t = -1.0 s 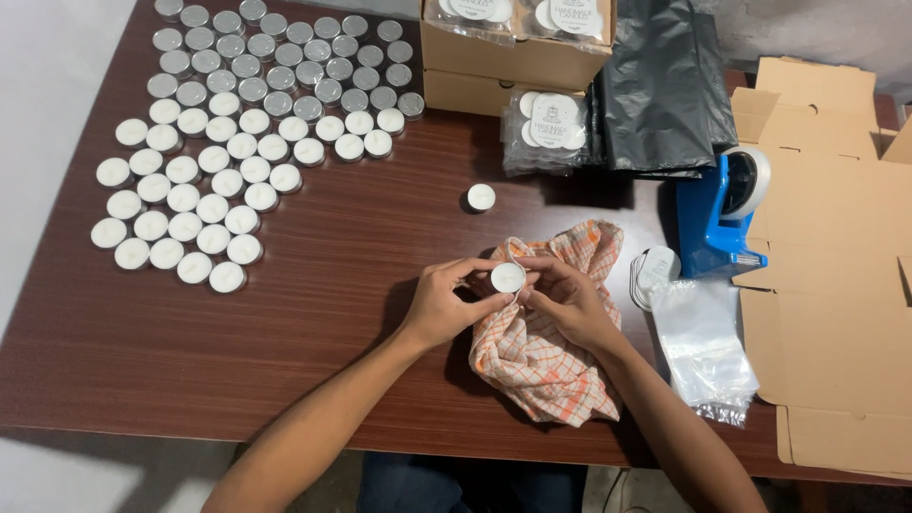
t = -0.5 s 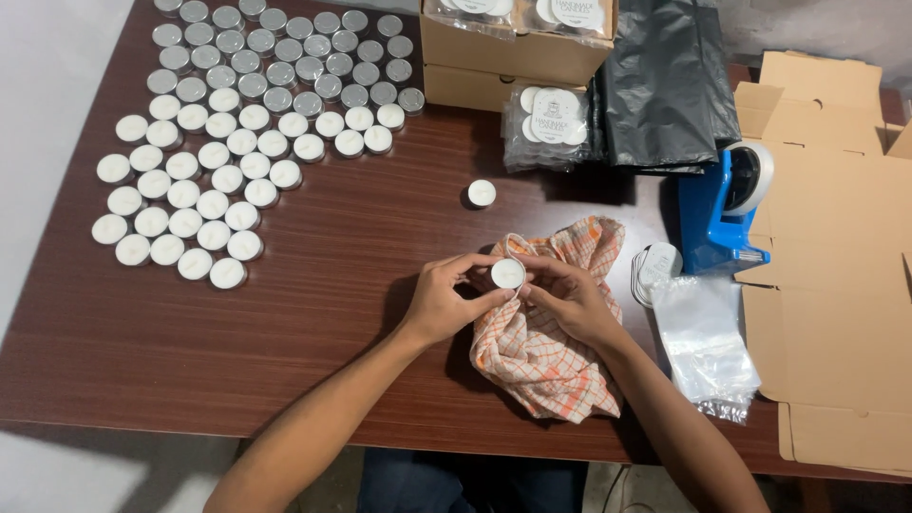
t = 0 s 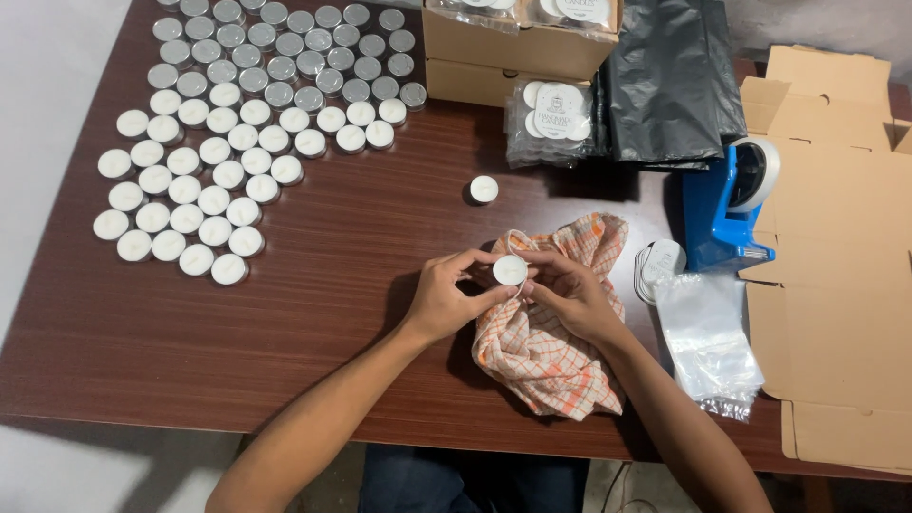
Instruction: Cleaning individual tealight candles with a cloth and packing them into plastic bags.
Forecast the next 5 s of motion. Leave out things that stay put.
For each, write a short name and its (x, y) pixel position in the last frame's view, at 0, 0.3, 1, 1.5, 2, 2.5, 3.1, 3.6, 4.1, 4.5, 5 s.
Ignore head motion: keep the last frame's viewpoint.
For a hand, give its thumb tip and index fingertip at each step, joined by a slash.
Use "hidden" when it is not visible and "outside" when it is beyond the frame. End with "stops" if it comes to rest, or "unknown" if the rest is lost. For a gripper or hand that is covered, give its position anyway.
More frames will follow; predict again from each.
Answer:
right hand: (523, 289)/(517, 250) (523, 291)/(517, 255) (521, 292)/(517, 261) (528, 280)/(523, 265) (523, 285)/(515, 270) (518, 290)/(511, 261) (518, 292)/(515, 258) (530, 280)/(521, 262) (527, 281)/(521, 254) (526, 287)/(527, 243) (524, 283)/(517, 247)

